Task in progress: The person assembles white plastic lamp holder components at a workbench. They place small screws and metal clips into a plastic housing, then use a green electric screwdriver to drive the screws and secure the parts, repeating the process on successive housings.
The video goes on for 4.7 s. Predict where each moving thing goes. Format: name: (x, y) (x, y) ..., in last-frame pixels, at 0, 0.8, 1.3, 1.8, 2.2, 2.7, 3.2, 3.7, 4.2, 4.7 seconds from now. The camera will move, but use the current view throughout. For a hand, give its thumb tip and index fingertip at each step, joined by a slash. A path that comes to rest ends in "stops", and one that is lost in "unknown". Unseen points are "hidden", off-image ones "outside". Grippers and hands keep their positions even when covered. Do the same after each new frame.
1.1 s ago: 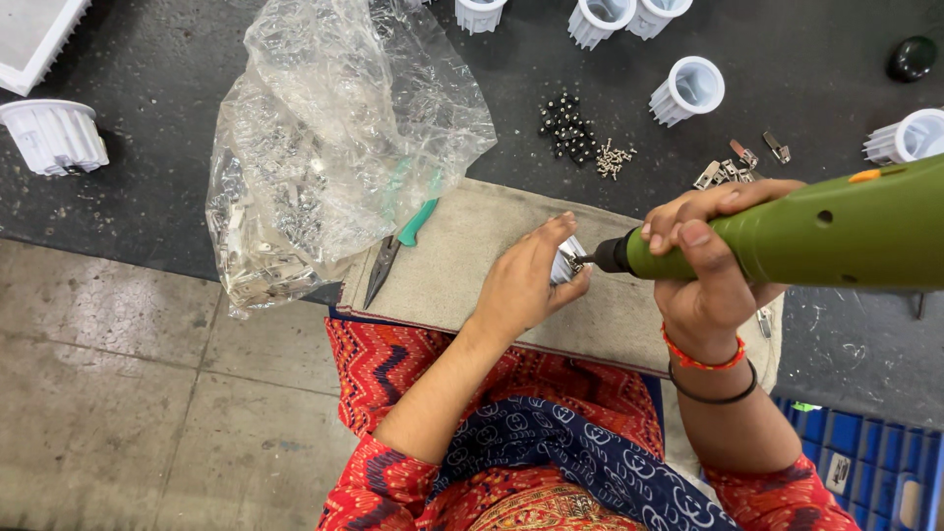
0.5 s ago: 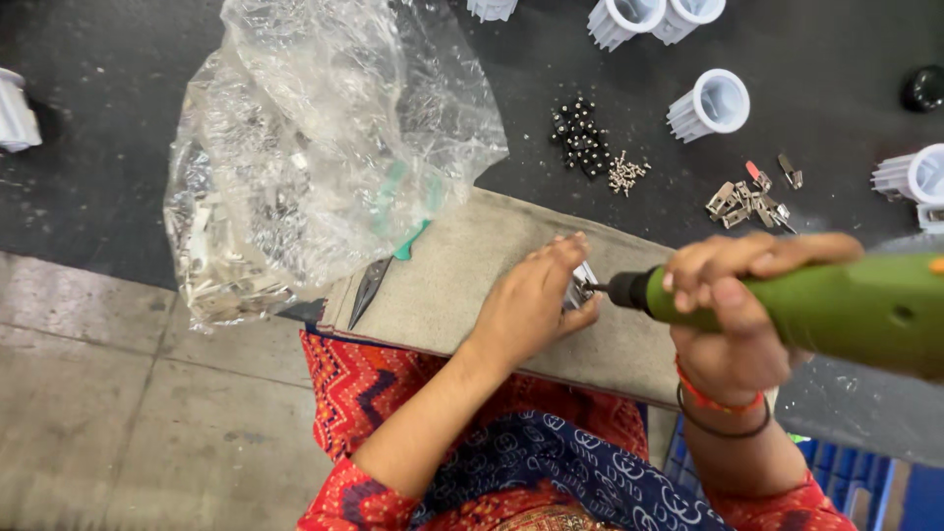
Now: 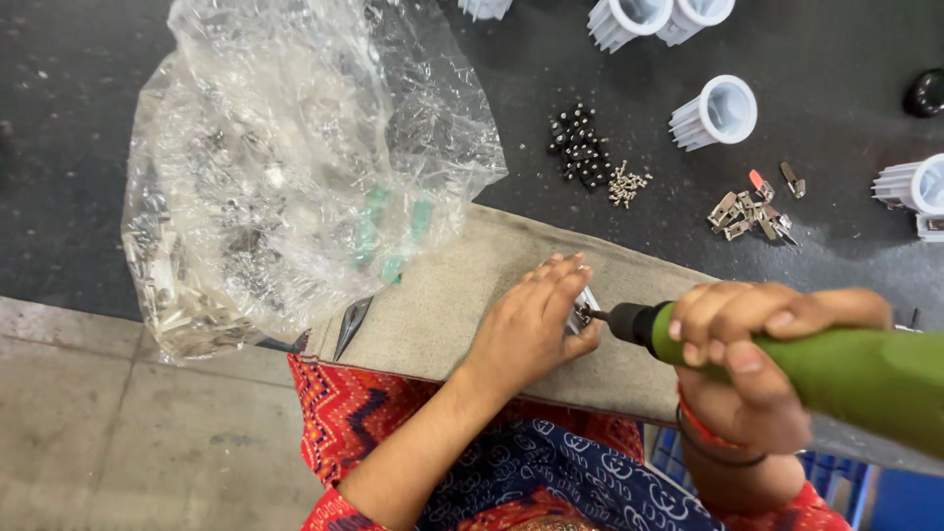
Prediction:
green electric screwdriver: (811, 369) hidden hidden hidden hidden outside outside (893, 363) (858, 363) (872, 348)
white plastic housing with metal clips: (583, 310) (569, 357) (678, 351) (913, 267) (933, 296) outside outside hidden hidden hidden
white ribbed plastic housing: (627, 19) (627, 19) (627, 19) (627, 19) (627, 94) (554, 311) (587, 338) (598, 332) (602, 329) (596, 337)
left hand: (594, 325)/(582, 270) (589, 385)/(580, 320) (657, 400)/(693, 357) (667, 130)/(685, 89) (652, 54)/(625, 85) (536, 293)/(548, 267) (580, 363)/(603, 275) (603, 362)/(594, 295) (608, 356)/(595, 289) (560, 161)/(561, 133)
right hand: (748, 348)/(796, 315) (580, 382)/(603, 367) (645, 366)/(690, 307) (874, 248)/(930, 262) outside outside (798, 353)/(824, 343) (749, 333)/(781, 327) (760, 326)/(793, 320) (752, 321)/(791, 313)

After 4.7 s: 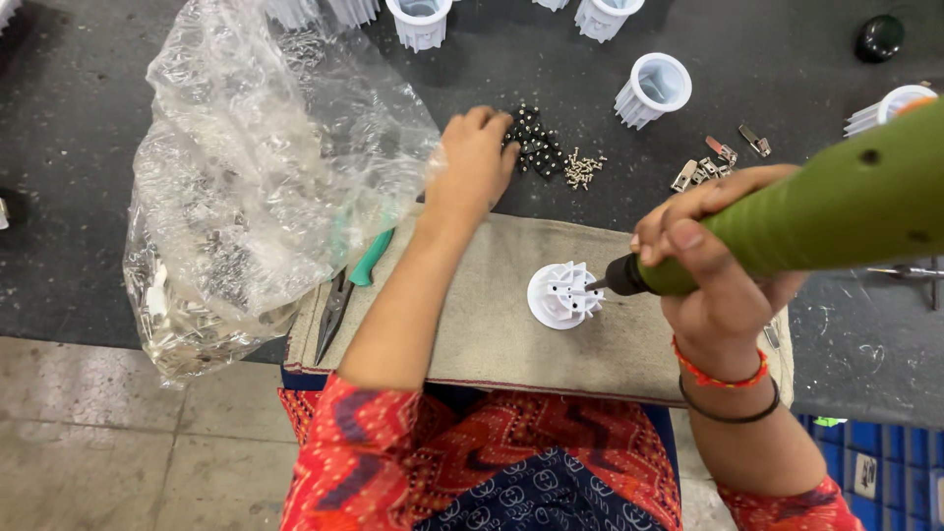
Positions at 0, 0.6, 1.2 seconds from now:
green electric screwdriver: (804, 214) (800, 196) (837, 226)
pinch of small black screws: hidden (489, 156) (493, 242)
left hand: (513, 145)/(509, 119) (493, 158)/(489, 148) (501, 246)/(501, 227)
right hand: (687, 224)/(725, 207) (641, 230)/(675, 209) (701, 242)/(740, 219)

